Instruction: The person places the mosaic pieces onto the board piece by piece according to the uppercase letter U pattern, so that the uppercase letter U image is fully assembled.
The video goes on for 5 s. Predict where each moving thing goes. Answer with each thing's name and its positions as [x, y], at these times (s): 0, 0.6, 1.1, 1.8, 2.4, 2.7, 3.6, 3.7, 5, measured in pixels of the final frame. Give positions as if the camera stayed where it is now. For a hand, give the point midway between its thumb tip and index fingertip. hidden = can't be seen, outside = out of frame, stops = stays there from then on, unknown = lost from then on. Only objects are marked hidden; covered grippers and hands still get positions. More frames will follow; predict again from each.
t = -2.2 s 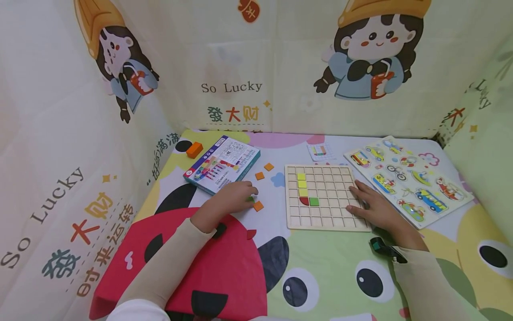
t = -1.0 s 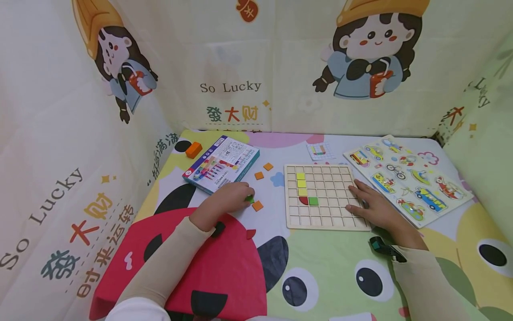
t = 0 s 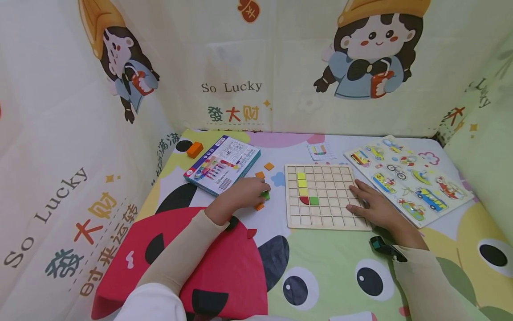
green square tile: [265, 195] [282, 194] [298, 194] [312, 194] [325, 200] stops
left hand: [267, 200] [284, 200] [300, 198] [316, 198] [328, 203] [328, 204] [328, 201] [326, 200] [276, 207]

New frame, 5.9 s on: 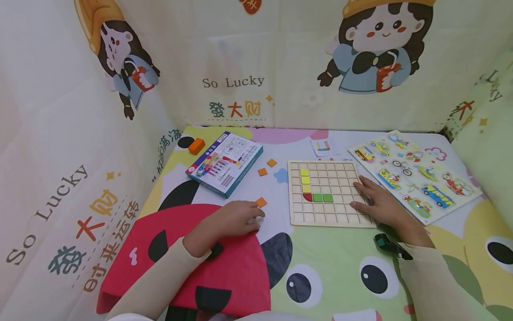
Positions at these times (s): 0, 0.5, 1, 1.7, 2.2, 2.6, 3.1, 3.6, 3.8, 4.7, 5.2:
red quarter-circle tile: [255, 229] [255, 229] [260, 223] [272, 209] [293, 201] [311, 200] [319, 197] [330, 194] [334, 195] [338, 196] [338, 197]
left hand: [261, 228] [257, 236] [262, 232] [274, 215] [296, 206] [312, 205] [322, 201] [333, 199] [338, 199] [343, 202] [342, 202]

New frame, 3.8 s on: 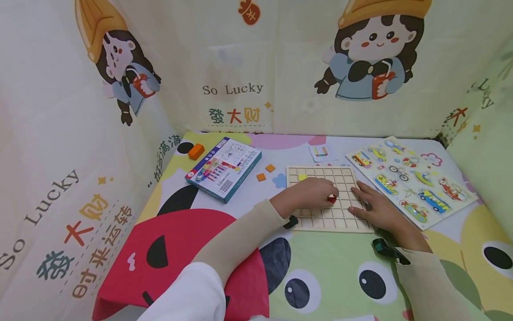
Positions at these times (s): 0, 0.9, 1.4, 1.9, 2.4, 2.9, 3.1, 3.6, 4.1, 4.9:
left hand: [336, 204] [341, 206] [340, 206] [330, 202] [305, 195] [286, 197] [280, 199] [268, 206] [261, 210] [261, 208]

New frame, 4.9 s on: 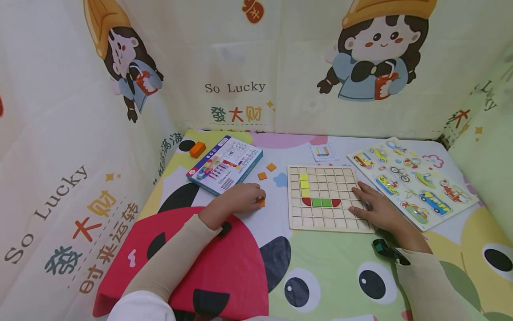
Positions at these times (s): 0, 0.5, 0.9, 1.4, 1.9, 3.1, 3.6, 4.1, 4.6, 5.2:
orange square tile: [261, 202] [265, 200] [273, 197] [288, 195] [302, 193] [326, 192] [332, 193] stops
left hand: [262, 207] [266, 205] [274, 201] [290, 198] [305, 197] [330, 195] [335, 194] [339, 196] [335, 194] [298, 186]

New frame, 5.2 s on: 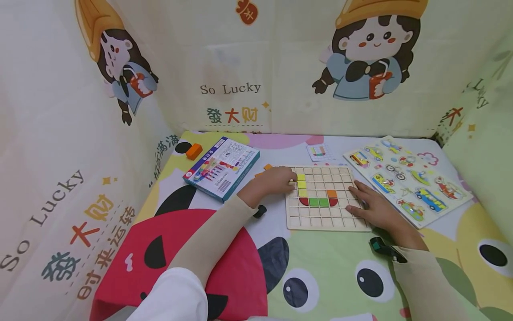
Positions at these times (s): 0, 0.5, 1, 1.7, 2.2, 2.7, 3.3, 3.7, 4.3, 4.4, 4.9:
orange square tile: [257, 175] [257, 175] [257, 175] [260, 175] [264, 177] [274, 177] [290, 175] [302, 175] [322, 179] [325, 179] [331, 182]
left hand: [295, 186] [275, 181] [264, 177] [262, 180] [265, 181] [277, 181] [294, 179] [305, 180] [324, 184] [326, 185] [334, 187]

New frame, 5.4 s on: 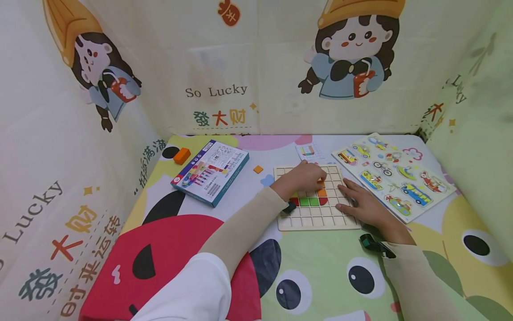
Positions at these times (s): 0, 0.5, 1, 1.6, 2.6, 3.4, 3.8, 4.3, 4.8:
orange square tile: [257, 169] [257, 169] [257, 169] hidden [262, 170] [263, 172] [265, 173] [275, 171] [288, 171]
left hand: [325, 186] [321, 184] [294, 175] [265, 169] [264, 169] [264, 173] [268, 174] [276, 174] [289, 173]

